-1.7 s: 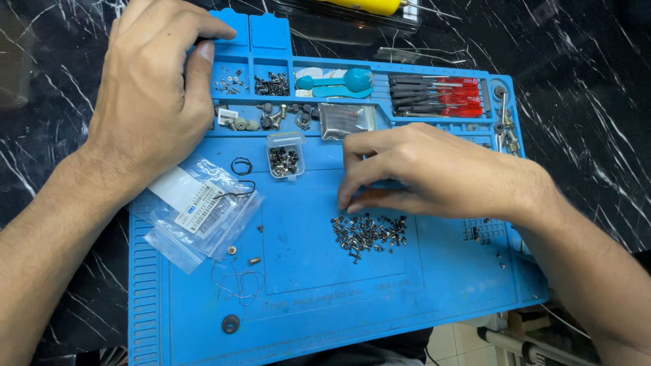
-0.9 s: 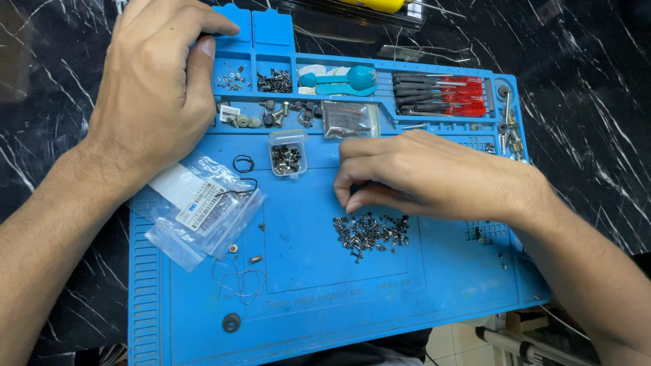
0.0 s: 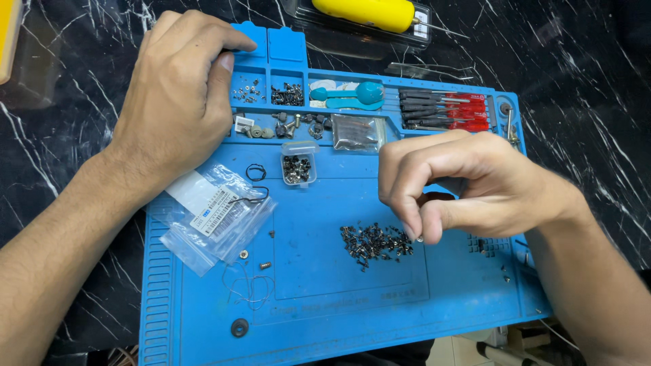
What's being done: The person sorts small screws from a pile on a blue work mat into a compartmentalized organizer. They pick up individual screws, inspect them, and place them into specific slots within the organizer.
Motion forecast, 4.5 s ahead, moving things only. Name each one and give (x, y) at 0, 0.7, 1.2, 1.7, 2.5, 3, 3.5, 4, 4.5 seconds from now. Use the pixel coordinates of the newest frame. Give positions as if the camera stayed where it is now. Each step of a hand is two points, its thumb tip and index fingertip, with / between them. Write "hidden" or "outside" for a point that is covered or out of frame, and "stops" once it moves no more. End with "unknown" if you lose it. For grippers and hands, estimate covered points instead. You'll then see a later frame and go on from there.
small dark screw: (419, 240) (277, 112) hidden hidden hidden hidden hidden hidden hidden
small dark screw: hidden hidden hidden hidden hidden hidden hidden (348, 211) (384, 180)
right hand: (419, 234)/(413, 233) (282, 102)/(286, 101) (298, 174)/(302, 167) (346, 241)/(347, 233) (354, 227)/(354, 227) (348, 239)/(354, 237) (345, 238)/(347, 237) (354, 215)/(354, 212) (388, 180)/(387, 175)

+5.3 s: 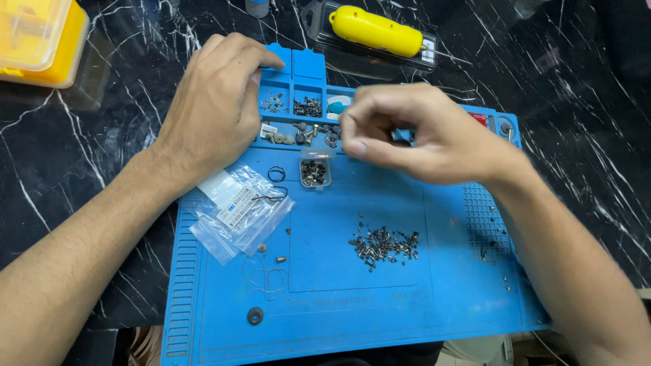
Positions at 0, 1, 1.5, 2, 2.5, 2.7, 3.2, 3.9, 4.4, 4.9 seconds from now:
small dark screw: (361, 215) (361, 220) (360, 218) (344, 136) hidden hidden hidden hidden hidden hidden
right hand: (346, 148)/(351, 152) (369, 226)/(365, 220) (367, 219)/(362, 214) (348, 141)/(346, 134) (320, 79)/(327, 81) (364, 143)/(359, 143) (370, 231)/(360, 225) (369, 223)/(361, 220) (358, 234)/(354, 228) (356, 233)/(349, 229)

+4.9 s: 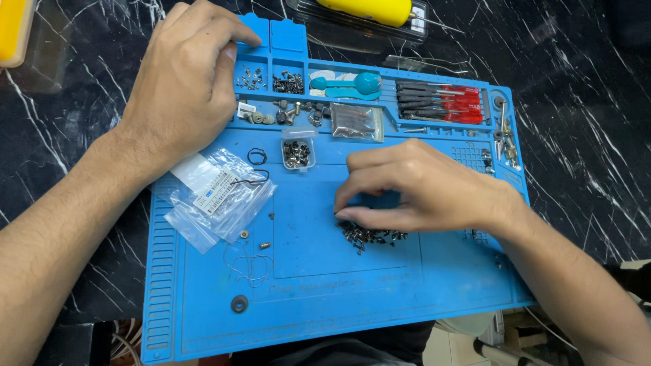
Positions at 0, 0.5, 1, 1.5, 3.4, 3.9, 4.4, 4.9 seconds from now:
small dark screw: (337, 216) (384, 199) (295, 67) hidden hidden hidden hidden hidden
small dark screw: hidden hidden hidden hidden (371, 236) (373, 237) (406, 224) (399, 217)
right hand: (343, 219)/(337, 215) (388, 199)/(384, 192) (297, 62)/(301, 62) (360, 127)/(362, 122) (380, 236)/(370, 229) (381, 234)/(377, 232) (405, 225)/(409, 217) (398, 216)/(399, 209)

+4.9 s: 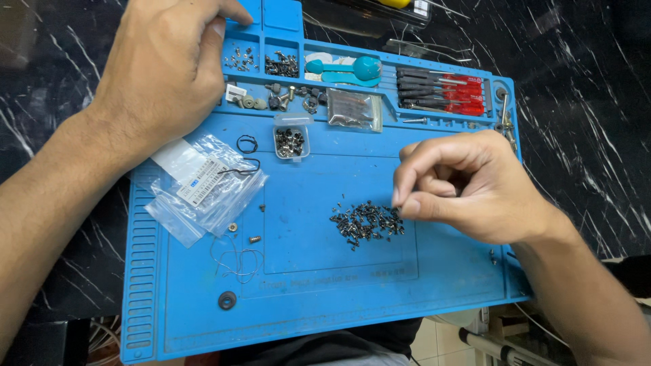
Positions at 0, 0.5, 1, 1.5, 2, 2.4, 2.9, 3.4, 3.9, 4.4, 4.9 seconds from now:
small dark screw: (398, 209) (276, 49) hidden hidden hidden hidden hidden hidden hidden hidden hidden
small dark screw: hidden hidden hidden hidden hidden (372, 218) (421, 203) (330, 90) hidden hidden hidden
right hand: (397, 208)/(398, 201) (278, 45)/(283, 48) (359, 212)/(354, 209) (382, 220)/(373, 214) (376, 221)/(374, 215) (378, 219)/(378, 219) (419, 196)/(415, 196) (335, 84)/(337, 87) (324, 88)/(324, 77) (384, 212)/(378, 203) (376, 213)/(377, 207)

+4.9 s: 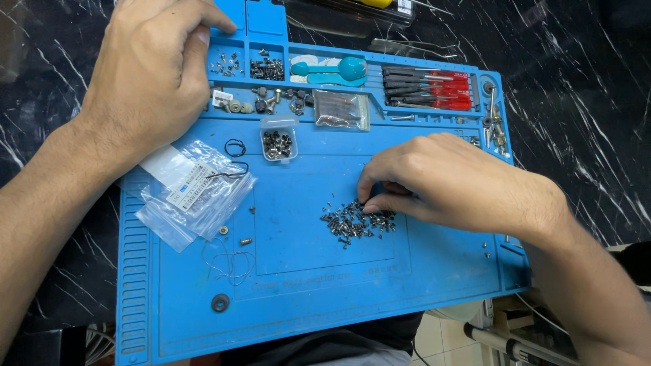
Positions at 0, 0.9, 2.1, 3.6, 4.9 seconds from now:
small dark screw: hidden hidden (353, 221) (386, 137) hidden
right hand: (366, 212)/(367, 205) (370, 214)/(367, 210) (357, 225)/(363, 221) (386, 127)/(388, 151) (293, 42)/(305, 52)

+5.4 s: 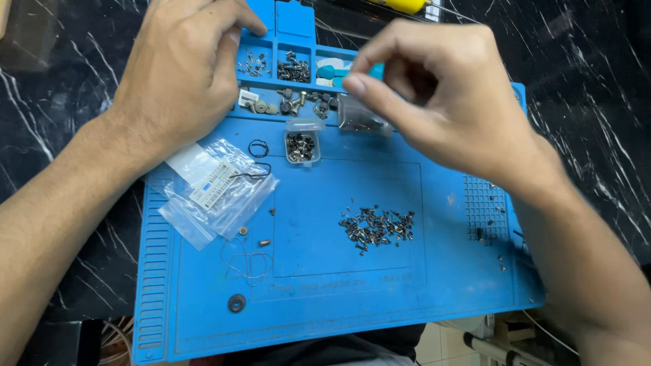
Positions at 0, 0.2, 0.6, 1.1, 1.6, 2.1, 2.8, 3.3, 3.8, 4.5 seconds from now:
small dark screw: hidden hidden hidden (364, 216) (402, 208) (362, 262) (360, 271) (357, 260) (380, 180) (426, 175)
right hand: (347, 80)/(359, 81) (377, 204)/(369, 194) (371, 216)/(367, 209) (371, 216)/(371, 215) (404, 209)/(404, 209) (383, 208)/(380, 206) (364, 266)/(364, 261) (361, 258)/(364, 251) (390, 177)/(379, 177) (425, 169)/(422, 170)

